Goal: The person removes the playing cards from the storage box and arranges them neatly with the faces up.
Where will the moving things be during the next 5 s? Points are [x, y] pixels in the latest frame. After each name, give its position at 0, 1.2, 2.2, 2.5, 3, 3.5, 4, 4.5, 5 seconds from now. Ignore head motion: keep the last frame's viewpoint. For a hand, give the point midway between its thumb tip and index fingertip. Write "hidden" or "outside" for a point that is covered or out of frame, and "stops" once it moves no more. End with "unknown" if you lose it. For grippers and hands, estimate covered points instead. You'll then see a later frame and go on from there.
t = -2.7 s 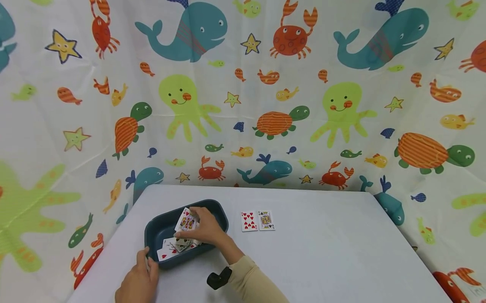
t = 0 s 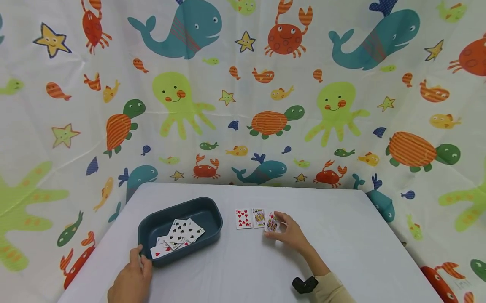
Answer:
right hand: [266, 225] [271, 220] [267, 218] [265, 217] [259, 218] [243, 219] [226, 216] [215, 215] [195, 217]

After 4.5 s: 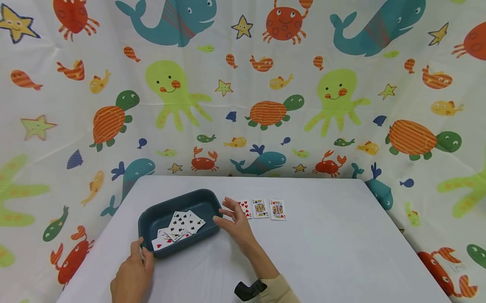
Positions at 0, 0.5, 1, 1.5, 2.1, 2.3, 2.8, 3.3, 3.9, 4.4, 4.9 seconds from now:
eight of spades card: [179, 223] [179, 223] [179, 223] [179, 223] [179, 223] [179, 223] [173, 225] [173, 226] [171, 224] [169, 220] [177, 222]
right hand: [215, 208] [194, 211] [180, 212] [168, 214] [162, 218] [162, 220] [164, 225] [167, 229] [162, 226] [159, 223] [168, 224]

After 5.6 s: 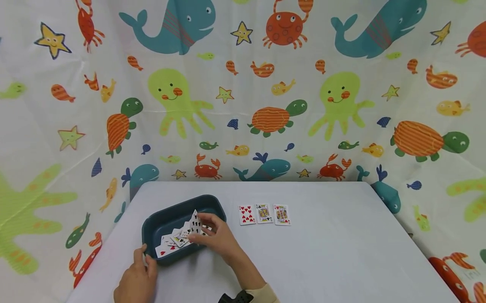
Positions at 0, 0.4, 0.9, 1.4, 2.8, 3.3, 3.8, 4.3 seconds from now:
eight of spades card: [197, 226] [210, 218] [234, 222] [256, 224] [298, 228] [302, 217] stops
right hand: [189, 226] [204, 221] [230, 219] [250, 224] [291, 228] [295, 220] stops

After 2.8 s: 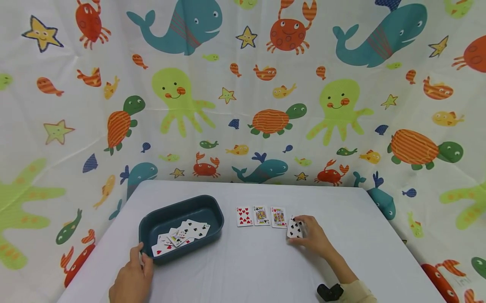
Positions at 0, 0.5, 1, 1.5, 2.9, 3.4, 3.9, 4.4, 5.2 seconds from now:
eight of spades card: [295, 230] [299, 220] stops
right hand: [288, 230] [292, 222] [291, 221] [291, 221] [278, 225] [263, 229] [244, 224] [228, 216] [189, 217]

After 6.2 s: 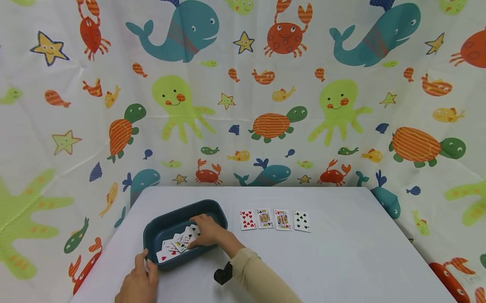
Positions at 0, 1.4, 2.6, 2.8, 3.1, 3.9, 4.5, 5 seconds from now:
five of spades card: [195, 232] [194, 234] [192, 225] [194, 223] [197, 221] [223, 233] [239, 242] [245, 241]
right hand: [183, 235] [186, 237] [184, 223] [186, 218] [190, 216] [220, 225] [235, 234] [241, 237]

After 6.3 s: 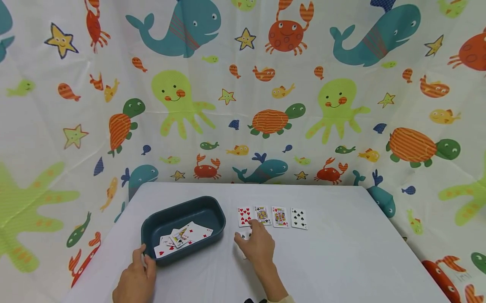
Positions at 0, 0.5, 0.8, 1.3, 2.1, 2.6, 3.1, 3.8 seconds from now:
right hand: [239, 230] [226, 231] [215, 229] [200, 223] [189, 218] [185, 217] [182, 222] [181, 229]

